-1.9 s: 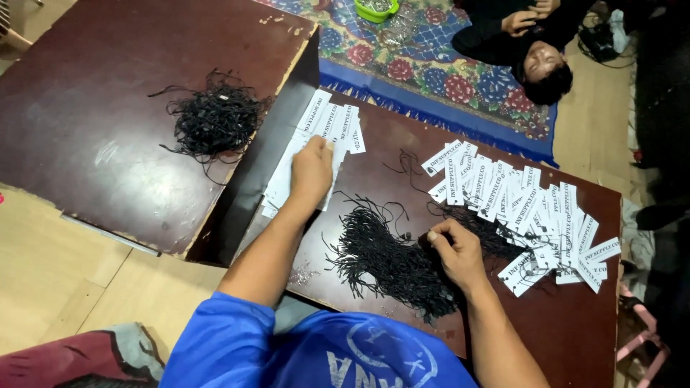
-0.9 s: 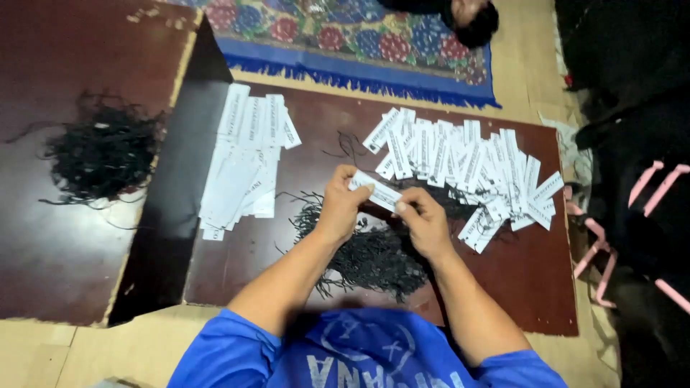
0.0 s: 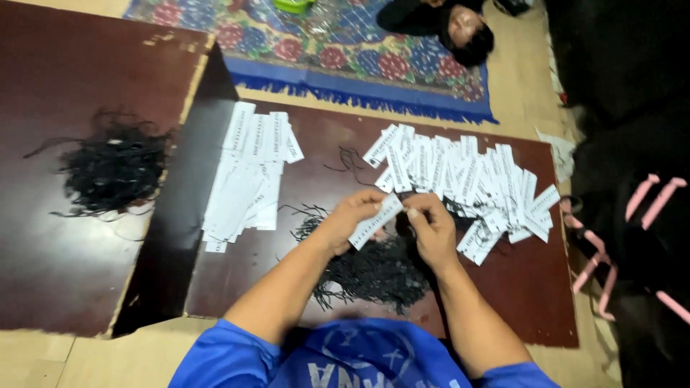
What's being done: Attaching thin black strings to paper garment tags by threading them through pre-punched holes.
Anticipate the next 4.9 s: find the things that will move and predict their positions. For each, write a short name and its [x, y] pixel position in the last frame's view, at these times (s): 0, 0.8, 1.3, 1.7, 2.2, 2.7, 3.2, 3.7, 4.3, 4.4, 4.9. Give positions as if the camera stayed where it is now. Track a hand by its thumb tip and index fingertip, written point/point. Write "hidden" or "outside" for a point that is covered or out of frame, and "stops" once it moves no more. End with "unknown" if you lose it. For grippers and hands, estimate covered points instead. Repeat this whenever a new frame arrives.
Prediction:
white printed paper tag: [375, 222] [383, 231] [378, 237] [376, 237] [377, 243] [380, 243] [385, 245] stops
left hand: [382, 207]/[390, 202] [393, 225]/[399, 205] [392, 214]/[397, 208] [388, 214]/[394, 212] [386, 215]/[386, 217] stops
right hand: [410, 206]/[408, 208] [404, 210]/[403, 216] [398, 215]/[398, 220] stops

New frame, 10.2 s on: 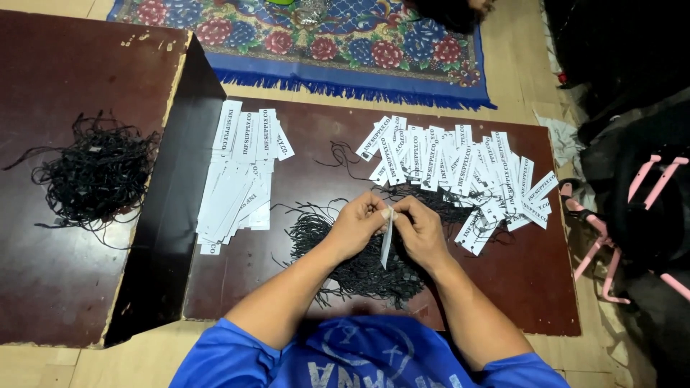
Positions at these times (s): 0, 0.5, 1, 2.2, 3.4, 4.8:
white printed paper tag: [387, 239] [384, 239] [383, 239] [370, 228] [403, 193] [430, 166]
thin black string: hidden hidden hidden hidden [379, 206] [414, 201]
left hand: [389, 211]/[387, 213] [384, 207]/[385, 212] [383, 207]/[384, 212] [376, 200]/[376, 203] [354, 182]/[353, 186] [340, 176]/[341, 177]
right hand: [393, 211]/[390, 214] [389, 215]/[387, 215] [389, 214]/[388, 208] [474, 369]/[476, 370] [412, 206]/[417, 204] [441, 193]/[444, 187]

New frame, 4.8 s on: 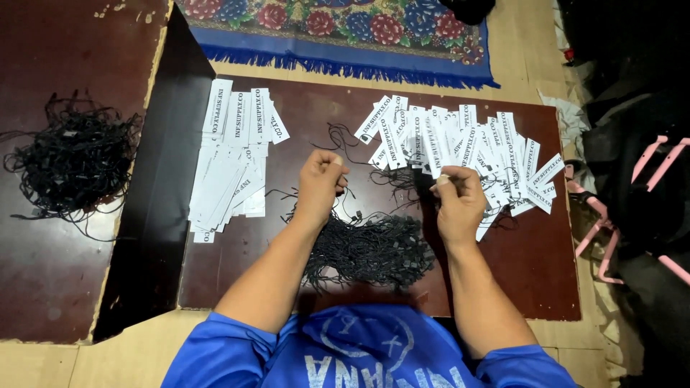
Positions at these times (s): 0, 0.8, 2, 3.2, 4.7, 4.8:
left hand: [338, 161]/[339, 161] [353, 173]/[355, 173] [360, 184]/[359, 185] [361, 186]/[361, 186] [369, 202]/[367, 206] [368, 202]/[367, 206]
right hand: [443, 178]/[447, 172] [368, 215]/[366, 211] [371, 216]/[377, 217] [366, 219]/[368, 219] [383, 212]/[385, 212] [382, 217]/[384, 217]

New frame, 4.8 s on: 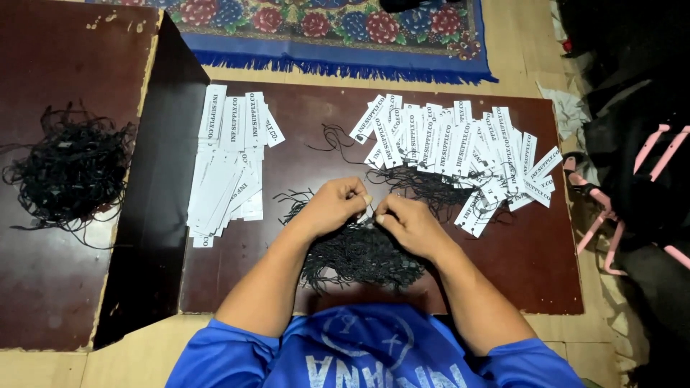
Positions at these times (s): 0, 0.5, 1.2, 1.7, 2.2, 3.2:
thin black string: [372, 212] [385, 194] [379, 212] [378, 212] [371, 196] [370, 198]
left hand: [364, 202]/[363, 206] [364, 203]/[366, 203] [376, 207]/[377, 207] [375, 202]/[376, 200] [362, 185]/[360, 185] [359, 183]/[358, 186]
right hand: [379, 216]/[381, 216] [412, 186]/[408, 186] [378, 210]/[376, 199] [386, 205]/[383, 210] [385, 205]/[382, 200] [389, 202]/[386, 202]

